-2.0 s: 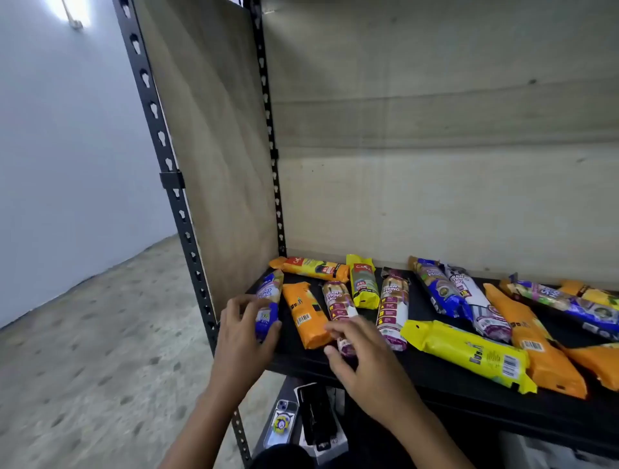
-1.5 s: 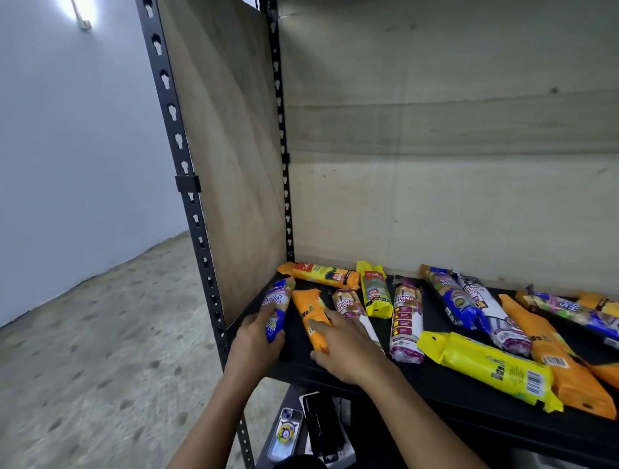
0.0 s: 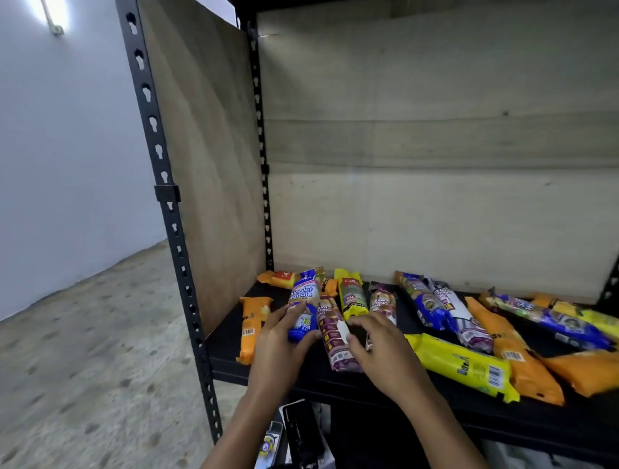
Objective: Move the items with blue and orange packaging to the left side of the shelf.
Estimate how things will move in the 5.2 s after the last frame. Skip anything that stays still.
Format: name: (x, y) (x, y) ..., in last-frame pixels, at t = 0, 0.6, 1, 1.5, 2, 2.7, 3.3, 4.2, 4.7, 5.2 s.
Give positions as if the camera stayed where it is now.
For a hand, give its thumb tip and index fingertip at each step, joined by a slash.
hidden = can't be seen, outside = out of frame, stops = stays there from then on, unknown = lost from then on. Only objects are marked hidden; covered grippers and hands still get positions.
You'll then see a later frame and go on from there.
blue and orange packet: (304, 304) (359, 313) (356, 313) (352, 303) (351, 305) (350, 301) (349, 301) (348, 304) (354, 318) (354, 318)
orange packet with red and yellow label: (282, 279) (282, 279) (282, 279) (295, 278) (294, 278) (295, 320) (294, 326) (282, 319) (285, 324) (285, 324)
left hand: (318, 333)/(304, 301) (378, 346)/(365, 305) (345, 348)/(342, 302) (314, 290)/(320, 274) (310, 290)/(329, 267) (284, 335)/(319, 321) (294, 328)/(303, 312) (281, 344)/(283, 321) (348, 334)/(352, 320) (498, 349)/(502, 334)
right hand: (348, 332)/(347, 318) (383, 330)/(374, 311) (365, 322)/(365, 312) (346, 312)/(347, 299) (344, 317)/(346, 303) (343, 316)/(345, 301) (345, 313)/(347, 300) (343, 313)/(344, 301) (389, 310)/(385, 304) (522, 341)/(515, 336)

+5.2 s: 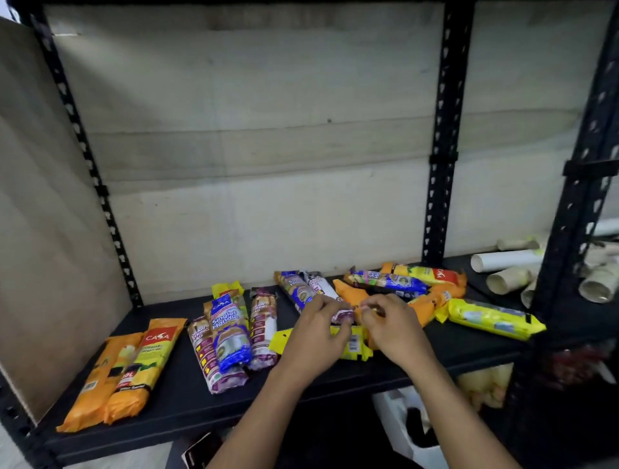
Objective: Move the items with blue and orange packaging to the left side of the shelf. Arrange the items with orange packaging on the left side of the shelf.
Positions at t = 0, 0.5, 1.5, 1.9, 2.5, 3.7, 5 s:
orange packet: (354, 297) (370, 308) (372, 304) (330, 284) (165, 322) (128, 359) (135, 346)
orange packet: (430, 303) (426, 305) (424, 316) (389, 302) (212, 331) (174, 355) (181, 358)
left hand: (348, 319)/(350, 306) (406, 352)/(394, 312) (382, 316)/(387, 309) (331, 305)/(335, 289) (160, 350)/(167, 333) (114, 393)/(119, 373) (316, 324)/(318, 318)
right hand: (365, 307)/(361, 304) (398, 313)/(407, 295) (417, 322)/(424, 316) (383, 316)/(390, 307) (210, 349)/(218, 336) (158, 382)/(166, 351) (339, 297)/(336, 291)

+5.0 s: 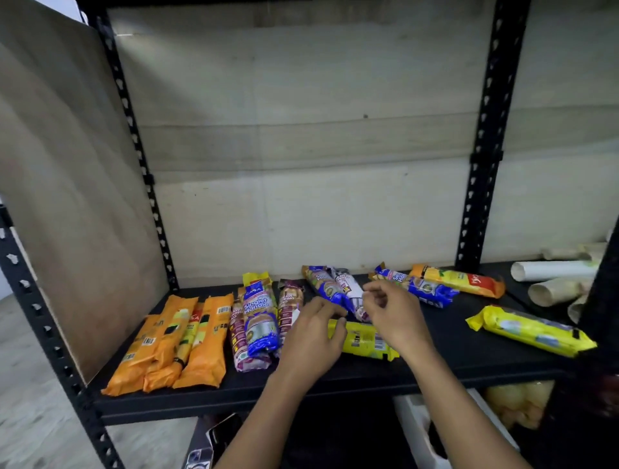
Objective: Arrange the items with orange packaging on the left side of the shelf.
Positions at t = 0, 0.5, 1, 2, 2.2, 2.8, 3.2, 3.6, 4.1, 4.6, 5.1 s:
blue and orange packet: (259, 317) (259, 317) (259, 317) (259, 317) (259, 317) (259, 317) (259, 317) (246, 303) (256, 309) (297, 283) (310, 285)
maroon and white packet: (241, 338) (241, 338) (241, 338) (241, 338) (241, 338) (241, 338) (241, 338) (241, 338) (241, 338) (244, 322) (244, 322)
orange packet with red and yellow label: (458, 280) (454, 279) (443, 279) (366, 269) (323, 276) (201, 312) (194, 330) (195, 328) (197, 335) stops
left hand: (343, 319)/(345, 313) (399, 323)/(396, 318) (398, 326)/(393, 328) (325, 312)/(319, 313) (276, 312)/(275, 313) (166, 351)/(171, 338) (170, 351)/(167, 336) (202, 335)/(203, 324) (259, 362)/(247, 326) (280, 357)/(273, 326) (279, 359)/(275, 324)
right hand: (366, 294)/(364, 288) (441, 282)/(443, 276) (469, 293)/(464, 280) (379, 276)/(381, 268) (336, 284)/(337, 275) (203, 314)/(210, 298) (190, 334)/(194, 322) (238, 299)/(234, 284) (247, 323)/(265, 297) (302, 289)/(307, 274) (315, 294)/(315, 284)

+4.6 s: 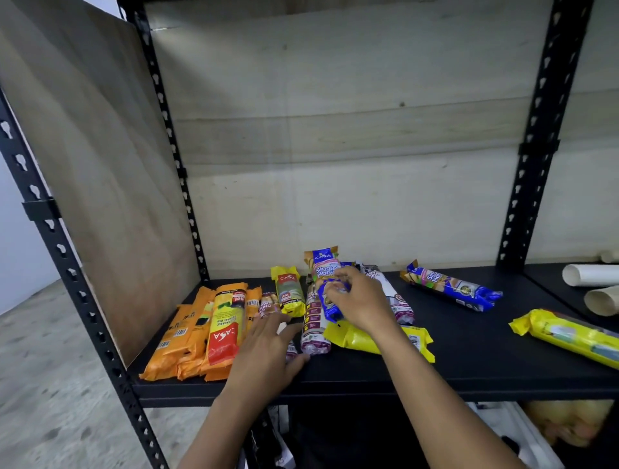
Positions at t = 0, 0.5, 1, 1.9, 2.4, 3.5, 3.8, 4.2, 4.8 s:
blue and orange packet: (327, 280) (340, 283) (338, 287) (338, 287) (338, 287) (341, 278) (382, 270) (472, 291) (482, 321)
maroon and white packet: (273, 317) (273, 318) (272, 317) (273, 326) (283, 332) stops
maroon and white packet: (314, 319) (314, 319) (313, 312) (313, 326) (323, 330) stops
yellow packet with red logo: (288, 290) (288, 290) (288, 290) (288, 290) (288, 290) (299, 274) (346, 262) (443, 275) (460, 308)
left hand: (308, 355)/(301, 323) (307, 357)/(303, 321) (301, 357)/(296, 318) (289, 363)/(295, 336) (301, 318)/(299, 297) (295, 304)/(305, 283) (341, 288)/(348, 269) (434, 300)/(443, 286) (461, 341)/(467, 321)
right hand: (332, 286)/(336, 272) (344, 292)/(344, 282) (302, 337)/(306, 294) (305, 364)/(306, 326) (328, 316)/(329, 304) (342, 297)/(349, 282) (382, 283)/(390, 268) (470, 305)/(480, 292) (480, 342)/(492, 322)

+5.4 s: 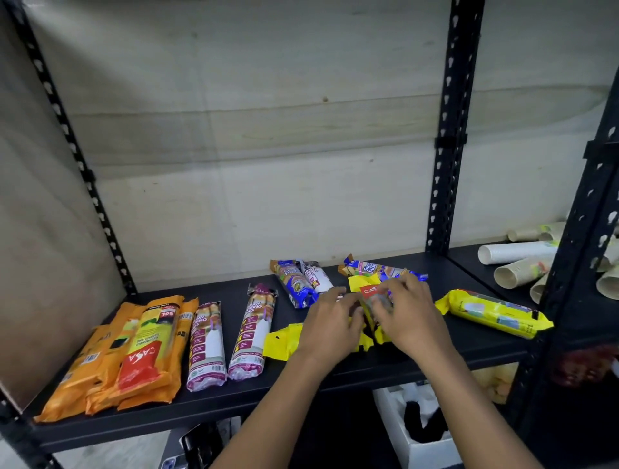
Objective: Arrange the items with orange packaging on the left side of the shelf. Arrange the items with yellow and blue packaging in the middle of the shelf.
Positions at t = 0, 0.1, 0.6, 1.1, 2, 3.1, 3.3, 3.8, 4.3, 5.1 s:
maroon and white packet: (253, 332) (253, 332) (254, 322) (248, 322) (241, 325) stops
white and purple packet: (317, 278) (317, 278) (315, 281) (318, 280) (251, 291) (210, 337) (208, 333) stops
yellow packet with barcode: (305, 340) (305, 340) (305, 340) (305, 340) (305, 340) (305, 340) (305, 340) (304, 340) (305, 339) (324, 306)
left hand: (360, 307)/(360, 293) (338, 306)/(338, 292) (267, 322)/(265, 309) (260, 322)/(259, 312) (204, 330)/(209, 324) (193, 341)/(201, 331) (209, 329)/(216, 323) (289, 301)/(289, 295) (314, 305)/(310, 274) (291, 303)/(297, 294)
right hand: (375, 296)/(382, 288) (358, 295)/(361, 284) (319, 307)/(324, 285) (323, 299)/(329, 285) (254, 319)/(263, 302) (234, 332)/(228, 319) (276, 326)/(271, 309) (314, 334)/(308, 310) (329, 351)/(311, 319) (347, 331)/(341, 302)

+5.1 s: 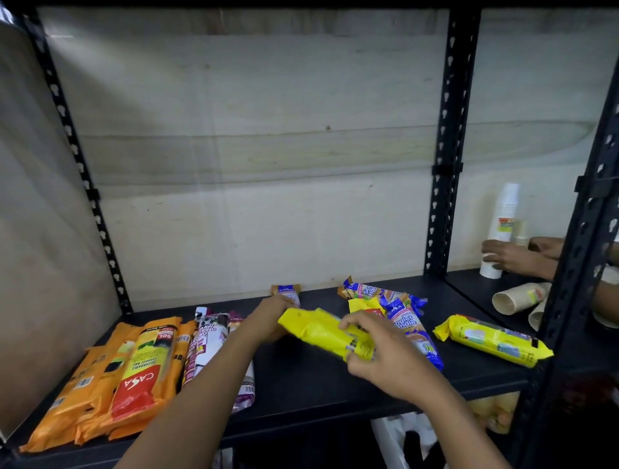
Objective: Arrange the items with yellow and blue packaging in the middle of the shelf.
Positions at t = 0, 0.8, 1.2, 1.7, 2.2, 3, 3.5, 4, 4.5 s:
blue and orange packet: (286, 298) (287, 340) (285, 341) (278, 345) (277, 347) (277, 331) stops
yellow packet with barcode: (327, 332) (341, 328) (332, 331) (334, 335) (334, 336) (347, 345) stops
blue and orange packet: (381, 294) (381, 294) (381, 294) (381, 294) (381, 294) (381, 294) (390, 295) (390, 294) (364, 270)
left hand: (291, 327)/(296, 316) (298, 366)/(308, 342) (296, 368)/(308, 342) (290, 371)/(301, 344) (298, 386)/(304, 347) (370, 312)/(368, 304) (382, 298)/(392, 283) (388, 301)/(394, 286) (356, 277)/(365, 261)
right hand: (349, 358)/(343, 328) (335, 327)/(343, 314) (326, 332)/(340, 316) (328, 330)/(339, 319) (334, 328)/(340, 318) (396, 316)/(400, 302) (407, 341)/(414, 324) (412, 339)/(420, 321) (413, 323)/(419, 309)

